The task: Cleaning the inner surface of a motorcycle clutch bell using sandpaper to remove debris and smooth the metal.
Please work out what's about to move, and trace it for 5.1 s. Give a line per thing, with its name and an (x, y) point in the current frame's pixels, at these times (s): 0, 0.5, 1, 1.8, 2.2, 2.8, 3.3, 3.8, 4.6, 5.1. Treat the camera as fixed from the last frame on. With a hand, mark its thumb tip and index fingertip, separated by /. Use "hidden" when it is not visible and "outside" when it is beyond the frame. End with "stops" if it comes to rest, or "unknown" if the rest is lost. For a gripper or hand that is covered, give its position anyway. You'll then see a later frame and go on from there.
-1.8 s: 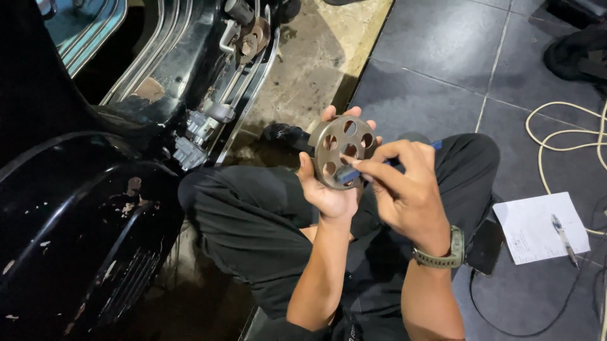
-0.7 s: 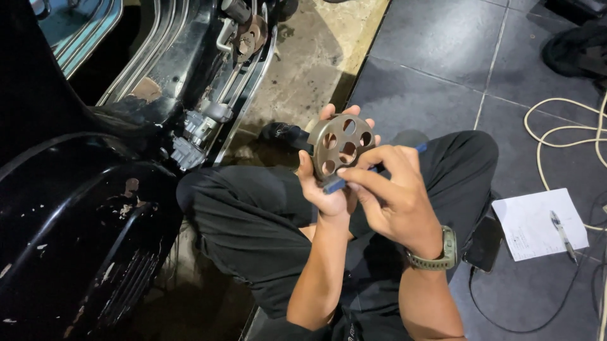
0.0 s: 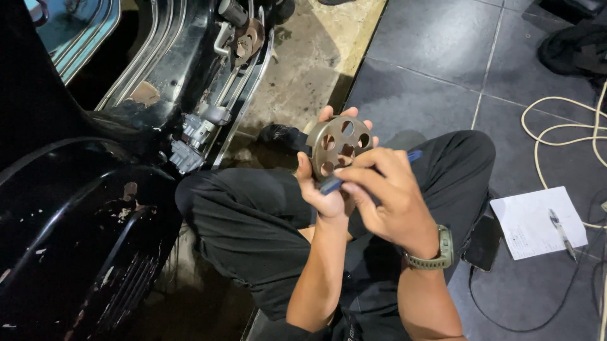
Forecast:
small blue brush: (370, 172) (370, 172) (379, 165) (375, 171) (369, 175) (386, 170) (378, 178) (392, 168) (386, 167) (383, 169)
right hand: (345, 182)/(336, 177) (344, 184)/(339, 179) (352, 174)/(352, 169) (347, 183)/(345, 180) (340, 187)/(340, 184) (359, 175)/(357, 172) (351, 188)/(351, 190) (367, 176)/(362, 174) (362, 183)/(358, 179) (362, 182)/(356, 180)

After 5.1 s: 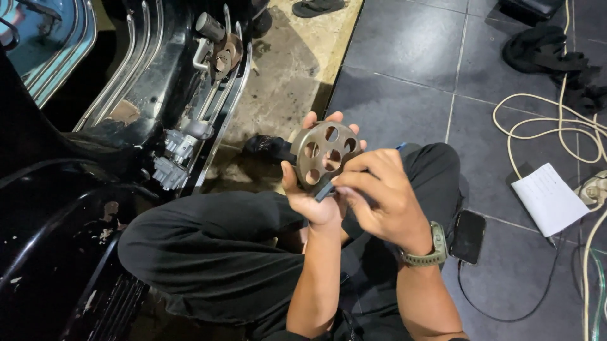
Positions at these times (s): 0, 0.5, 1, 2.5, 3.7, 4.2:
small blue brush: (359, 171) (369, 167) (356, 176) (376, 164) (369, 177) (373, 169)
left hand: (280, 163)/(308, 116) (280, 165)/(310, 116) (282, 163)/(309, 116) (281, 164)/(312, 115) (279, 164)/(311, 114) (292, 159)/(314, 114)
right hand: (340, 185)/(334, 184) (348, 177)/(343, 175) (338, 188)/(333, 189) (352, 172)/(349, 171) (343, 187)/(338, 184) (351, 178)/(343, 174)

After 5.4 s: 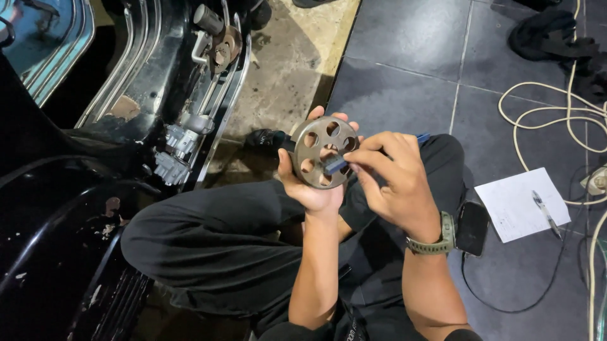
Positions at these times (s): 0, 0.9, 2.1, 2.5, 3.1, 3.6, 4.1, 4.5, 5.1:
small blue brush: (376, 153) (365, 167) (368, 172) (377, 169) (395, 162) (367, 182) (375, 181) (375, 183) (389, 166)
left hand: (277, 151)/(318, 107) (282, 153)/(324, 110) (285, 151)/(332, 109) (286, 151)/(333, 110) (283, 149)/(325, 107) (276, 154)/(307, 105) (274, 158)/(298, 108) (268, 159)/(294, 110) (273, 156)/(290, 112)
right hand: (351, 161)/(345, 158) (342, 179)/(331, 179) (344, 182)/(335, 183) (350, 179)/(342, 177) (369, 164)/(360, 161) (349, 181)/(340, 174) (360, 175)/(354, 167) (354, 182)/(347, 173) (364, 171)/(354, 169)

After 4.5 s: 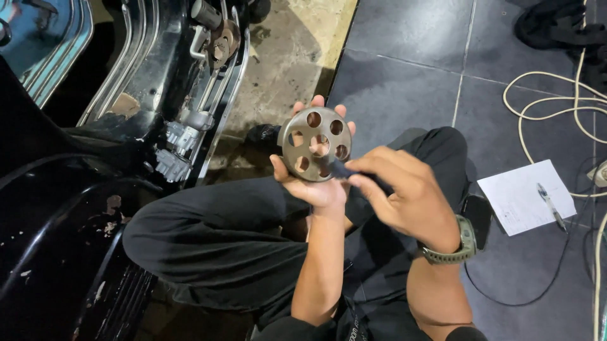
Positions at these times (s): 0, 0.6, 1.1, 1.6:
small blue brush: (375, 178) (389, 160) (394, 156) (384, 156)
left hand: (268, 155)/(294, 105) (272, 151)/(289, 106) (275, 152)/(296, 107) (282, 151)/(307, 105)
right hand: (353, 177)/(346, 168) (363, 165)/(354, 164) (365, 169)/(357, 161) (365, 184)/(351, 167)

